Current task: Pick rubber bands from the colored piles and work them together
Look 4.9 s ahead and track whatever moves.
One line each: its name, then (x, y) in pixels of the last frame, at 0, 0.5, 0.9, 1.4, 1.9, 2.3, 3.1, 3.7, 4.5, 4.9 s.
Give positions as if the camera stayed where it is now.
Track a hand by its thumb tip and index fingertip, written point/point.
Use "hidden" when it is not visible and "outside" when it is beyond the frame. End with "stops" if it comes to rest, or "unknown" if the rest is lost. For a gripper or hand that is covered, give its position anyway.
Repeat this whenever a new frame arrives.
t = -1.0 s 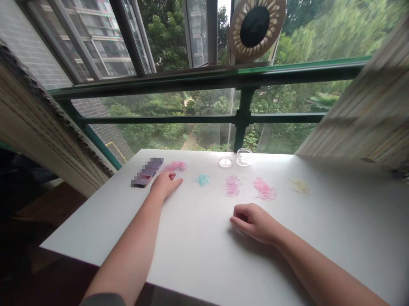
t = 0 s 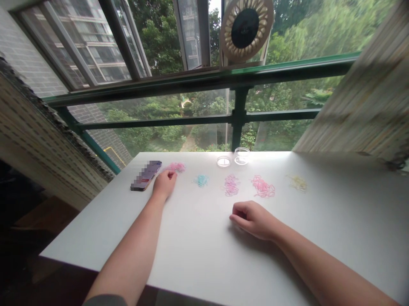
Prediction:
small blue rubber band: (175, 173) (208, 184) (229, 196) (239, 193) (237, 196) (236, 197) (236, 200) stops
left hand: (175, 176)/(175, 176) (208, 186)/(209, 187) (227, 198)/(229, 199) (239, 194)/(238, 196) (235, 199)/(233, 199) (234, 200)/(233, 200) (234, 200)/(232, 201) (235, 200)/(232, 202) (236, 205)/(234, 205) (236, 205)/(235, 205)
right hand: (234, 218)/(241, 224) (232, 214)/(230, 209) (232, 204)/(231, 196) (241, 193)/(242, 194) (239, 197)/(240, 197) (238, 200)/(239, 199) (237, 203)/(240, 202) stops

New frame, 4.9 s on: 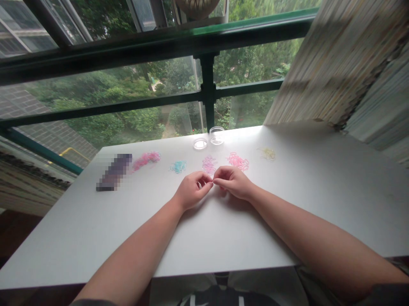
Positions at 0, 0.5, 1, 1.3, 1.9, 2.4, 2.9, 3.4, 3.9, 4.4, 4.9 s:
small blue rubber band: (213, 182) (213, 182) (198, 173) (174, 165) (176, 167) hidden hidden hidden hidden hidden hidden
left hand: (212, 184)/(212, 185) (213, 184)/(212, 184) (196, 174)/(197, 174) (173, 166)/(174, 164) (173, 168)/(176, 167) (170, 169)/(176, 163) (174, 169)/(177, 162) (172, 170)/(178, 162) (172, 171)/(177, 160) (173, 168)/(176, 159) (175, 168)/(173, 161)

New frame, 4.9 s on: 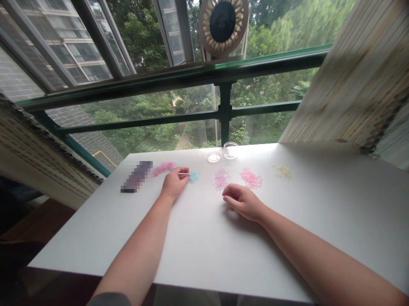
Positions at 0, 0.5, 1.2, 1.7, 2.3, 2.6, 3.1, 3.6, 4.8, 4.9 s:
small purple rubber band: hidden hidden hidden hidden (168, 176) (170, 177) (174, 174) (215, 192) (220, 196) (221, 197)
left hand: (189, 177)/(189, 171) (190, 179)/(188, 175) (186, 189)/(186, 177) (153, 174)/(157, 173) (167, 176)/(168, 178) (170, 176)/(169, 177) (173, 175)/(176, 176) (214, 192)/(215, 195) (218, 201)/(218, 198) (219, 204)/(218, 200)

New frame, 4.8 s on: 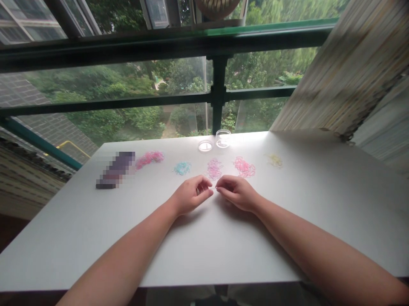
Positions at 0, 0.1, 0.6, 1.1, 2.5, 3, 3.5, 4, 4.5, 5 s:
small purple rubber band: (214, 188) (215, 188) (214, 191) (214, 192) (220, 184) (216, 188) (217, 188) (216, 188) (222, 175) (217, 177)
left hand: (212, 192)/(211, 190) (213, 196)/(211, 191) (211, 192)/(209, 194) (210, 193)/(209, 195) (190, 180)/(188, 183) (209, 194)/(208, 193) (208, 192)/(208, 190) (208, 191)/(209, 187) (207, 189)/(208, 188) (205, 188)/(207, 187)
right hand: (219, 190)/(219, 192) (219, 190)/(219, 192) (218, 193)/(218, 193) (220, 193)/(220, 195) (223, 190)/(224, 192) (219, 192)/(220, 193) (219, 191)/(220, 193) (219, 192)/(219, 195) (226, 176)/(224, 178) (221, 178)/(219, 179)

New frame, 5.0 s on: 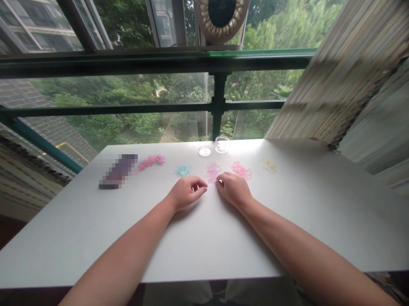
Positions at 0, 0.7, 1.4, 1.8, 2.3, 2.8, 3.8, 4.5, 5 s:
small pink rubber band: hidden hidden hidden hidden hidden hidden (159, 162) (210, 187) (212, 193)
left hand: (205, 189)/(207, 189) (205, 190)/(206, 191) (204, 190)/(205, 191) (202, 189)/(203, 190) (193, 183)/(194, 183) (162, 169)/(153, 160) (159, 161)/(158, 160) (209, 189)/(209, 188) (212, 194)/(210, 194)
right hand: (219, 181)/(218, 182) (221, 185)/(219, 187) (221, 190)/(216, 191) (221, 188)/(217, 190) (218, 200)/(217, 204) (218, 197)/(218, 202) (218, 197)/(218, 202) (215, 199)/(215, 192) (215, 196)/(216, 197)

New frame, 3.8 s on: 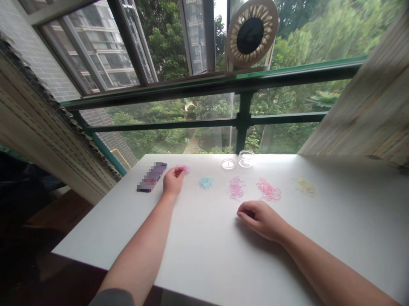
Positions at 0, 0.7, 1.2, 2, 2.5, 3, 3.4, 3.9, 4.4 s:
small pink rubber band: (185, 172) (232, 202) (235, 209) stops
left hand: (185, 171)/(184, 169) (231, 204)/(232, 203) (235, 210)/(233, 209) (232, 210)/(234, 210) (231, 208)/(233, 210) (230, 210)/(232, 211) (229, 210)/(231, 212) (228, 207)/(228, 208) (230, 208)/(232, 209)
right hand: (241, 215)/(241, 220) (238, 216)/(237, 208) (238, 213)/(238, 214) (240, 211)/(239, 213) stops

